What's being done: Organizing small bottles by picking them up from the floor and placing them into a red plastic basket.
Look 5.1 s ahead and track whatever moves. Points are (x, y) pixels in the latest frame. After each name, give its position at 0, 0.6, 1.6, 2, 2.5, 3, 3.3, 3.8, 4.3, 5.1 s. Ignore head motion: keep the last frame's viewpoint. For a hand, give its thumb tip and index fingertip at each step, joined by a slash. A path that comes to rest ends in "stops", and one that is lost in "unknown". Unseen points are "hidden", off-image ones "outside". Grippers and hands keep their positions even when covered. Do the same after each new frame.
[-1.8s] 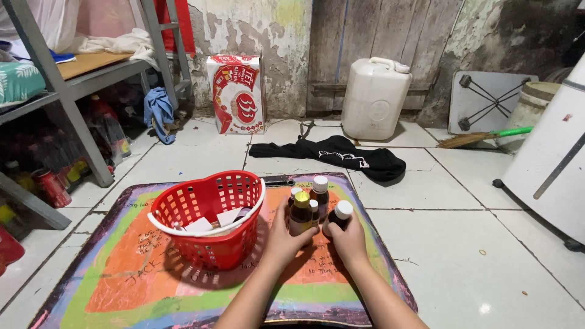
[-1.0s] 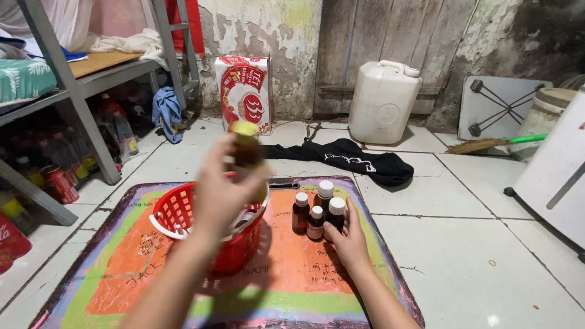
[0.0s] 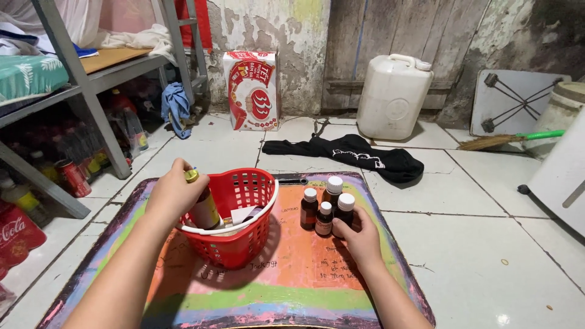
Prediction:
brown bottle with gold cap: (201, 201) (203, 203) (203, 214) (203, 213) (206, 218) (207, 220) (207, 220) (206, 213) (206, 217) hidden
medium dark bottle with white cap: (343, 215) (331, 186) (222, 201) (226, 200) (229, 205) (226, 205) (226, 204) (225, 199) stops
large brown bottle with white cap: (333, 195) (333, 195) (333, 195) (333, 195) (333, 195) (333, 195) (333, 195) (331, 193) (224, 204) (207, 211)
tiny brown bottle with white cap: (324, 219) (324, 219) (324, 219) (324, 219) (324, 209) (254, 198) (248, 202) stops
left hand: (205, 180)/(190, 178) (207, 177)/(199, 170) (222, 189)/(209, 181) (218, 185)/(211, 180) (225, 193)/(216, 179) (227, 191)/(226, 178) (225, 192)/(225, 177) (222, 188)/(219, 173) (212, 164)/(224, 167) (219, 183)/(225, 181)
right hand: (334, 220)/(344, 205) (321, 185)/(328, 177) (220, 194)/(236, 172) (320, 204)/(312, 190) (331, 204)/(330, 197) (257, 190)/(253, 186) (251, 192)/(247, 189) (338, 180)/(330, 179) (234, 197)/(229, 175) (312, 196)/(301, 194)

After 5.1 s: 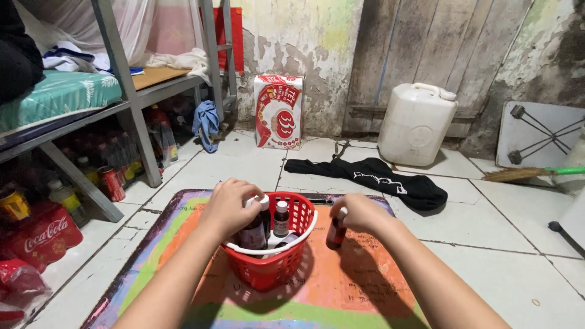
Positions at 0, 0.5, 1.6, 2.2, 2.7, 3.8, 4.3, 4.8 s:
medium dark bottle with white cap: (264, 216) (265, 212) (266, 212) (266, 209) (267, 214) (274, 226) (276, 222) (373, 256)
large brown bottle with white cap: (252, 229) (251, 232) (253, 237) (254, 235) (254, 235) (261, 231) (263, 230) (347, 269)
slim amber bottle with white cap: (336, 229) (278, 225) (274, 235) (274, 235) (318, 192) (369, 233) (371, 235) (378, 227)
tiny brown bottle with white cap: (281, 219) hidden (339, 191) (347, 212) (354, 228) stops
left hand: (257, 203)/(261, 201) (258, 204)/(261, 202) (258, 211)/(265, 200) (265, 211)/(264, 198) (268, 207)/(264, 196) (275, 211)/(265, 199) (272, 200)/(259, 195) (374, 249)/(359, 229)
right hand: (342, 222)/(331, 218) (282, 221)/(277, 209) (345, 180)/(354, 170) (297, 206)/(296, 190) (319, 203)/(329, 186) (361, 237)/(370, 227) (361, 236)/(369, 229) (397, 226)/(374, 226)

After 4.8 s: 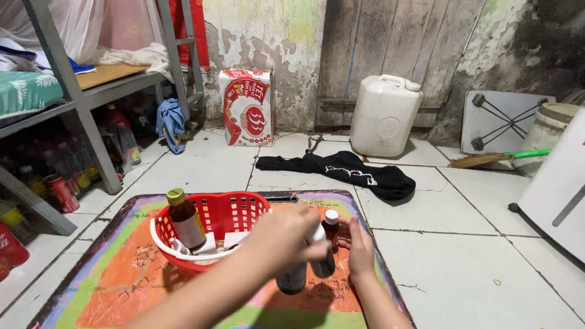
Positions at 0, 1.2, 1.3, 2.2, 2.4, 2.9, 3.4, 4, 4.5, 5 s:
brown bottle with gold cap: (186, 221) (186, 221) (186, 221) (224, 204) (312, 255) (323, 258) (222, 199) (188, 221) stops
medium dark bottle with white cap: (321, 254) (336, 240) (336, 240) (339, 246) (339, 246) (339, 246) (336, 245) (335, 245) (341, 248) (236, 213)
large brown bottle with white cap: (292, 271) (312, 234) stops
left hand: (325, 246)/(310, 226) (338, 258)/(298, 217) (338, 261)/(297, 216) (230, 211)/(230, 182) (313, 251)/(307, 221) (332, 252)/(327, 229) (220, 173)/(208, 164) (191, 201)/(176, 190) (190, 202)/(181, 199) (188, 190)/(185, 194)
right hand: (357, 219)/(335, 220) (347, 222)/(335, 221) (348, 221)/(334, 223) (352, 222)/(341, 221) (353, 222)/(343, 223) (354, 220)/(335, 223) (341, 229)/(341, 223) (330, 232)/(338, 225) (351, 228)/(349, 225) (216, 194)/(228, 189)

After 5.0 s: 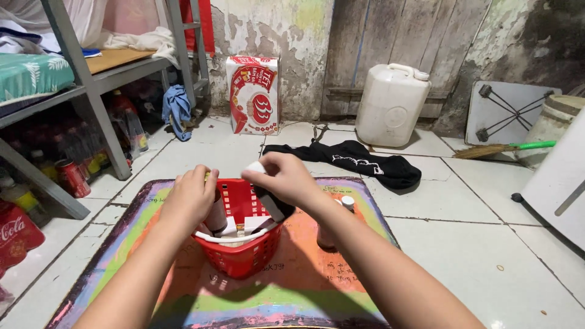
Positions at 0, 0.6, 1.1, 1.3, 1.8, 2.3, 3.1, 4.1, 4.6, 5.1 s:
brown bottle with gold cap: (214, 206) (216, 217) (213, 216) (212, 219) (216, 220) (216, 219) hidden hidden hidden hidden
medium dark bottle with white cap: (271, 194) (234, 204) (234, 205) (231, 208) (236, 210) (236, 205) hidden (239, 201) stops
large brown bottle with white cap: (326, 237) (326, 237) (328, 227) (326, 225) (325, 223) (269, 169) (236, 214) (226, 219) stops
slim amber bottle with white cap: (347, 207) (347, 207) (347, 207) (340, 205) (320, 198) (296, 189) hidden (256, 202) (259, 204) (261, 206)
tiny brown bottle with white cap: (330, 206) (330, 206) (330, 206) (330, 206) (330, 206) (330, 206) (330, 206) (321, 174) (252, 214) (250, 220)
left hand: (214, 173)/(209, 177) (219, 192)/(228, 177) (235, 188)/(225, 186) (236, 190)/(222, 189) (231, 188)/(231, 187) (231, 187)/(230, 183) (231, 173)/(231, 187) (228, 188)/(237, 183) (228, 189)/(233, 183) (236, 194)/(232, 179)
right hand: (247, 176)/(256, 172) (228, 196)/(232, 182) (327, 200)/(327, 190) (319, 213)/(326, 196) (317, 211)/(329, 205) (261, 157)/(275, 142) (231, 203)/(241, 190) (329, 175)/(321, 166) (254, 205)/(250, 177) (264, 199)/(253, 185)

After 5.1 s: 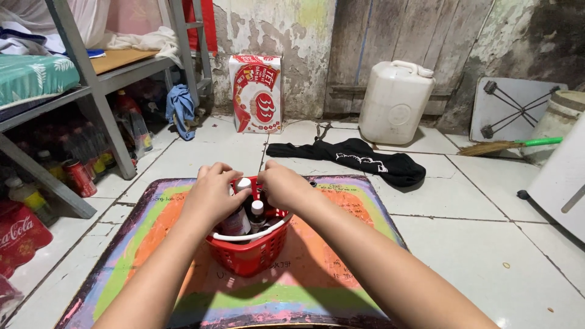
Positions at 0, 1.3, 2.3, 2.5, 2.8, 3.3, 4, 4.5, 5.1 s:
brown bottle with gold cap: hidden hidden (212, 194) (212, 194) (212, 194) hidden hidden hidden (328, 192)
medium dark bottle with white cap: (245, 196) (246, 193) (338, 214) (339, 214) (360, 212) stops
large brown bottle with white cap: (234, 219) (233, 216) (231, 210) (231, 210) (231, 210) (235, 217) (236, 217) (232, 217) (299, 227)
slim amber bottle with white cap: (268, 203) (343, 212) (351, 213) (352, 213) (353, 214) (354, 212) (354, 212) (357, 213) (361, 205)
left hand: (244, 191)/(239, 177) (248, 187)/(235, 182) (334, 212)/(324, 204) (336, 212)/(328, 198) (343, 209)/(332, 174) (259, 191)/(253, 178) (260, 192)/(258, 192) (233, 181)/(238, 174) (328, 172)/(329, 150)
right hand: (271, 196)/(260, 182) (329, 228)/(339, 215) (334, 230)/(349, 203) (331, 230)/(346, 203) (329, 229)/(348, 201) (336, 226)/(350, 199) (336, 225)/(350, 202) (338, 226)/(351, 202) (350, 221)/(359, 200)

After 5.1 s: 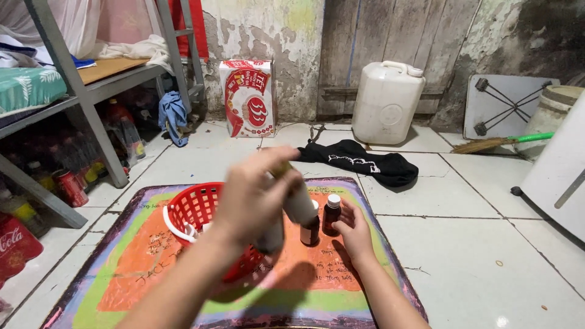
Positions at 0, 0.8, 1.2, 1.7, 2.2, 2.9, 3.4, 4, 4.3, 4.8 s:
brown bottle with gold cap: (293, 195) (332, 241) (331, 239) (325, 232) (341, 227) (338, 227) stops
large brown bottle with white cap: (268, 230) (311, 257) (310, 256) (309, 245) (306, 247) (306, 234) stops
left hand: (299, 174)/(299, 153) (338, 228)/(341, 211) (336, 225)/(336, 208) (329, 231)/(311, 201) (323, 257)/(304, 233) (328, 246)/(309, 214) (312, 267)/(299, 260) (250, 221)/(250, 218) (241, 228)/(242, 224) (237, 224)/(231, 222)
right hand: (335, 224)/(344, 202) (343, 222)/(344, 203) (348, 220)/(349, 216) (333, 254)/(325, 222) (337, 243)/(344, 220) (336, 236)/(342, 206) (330, 237)/(339, 210) stops

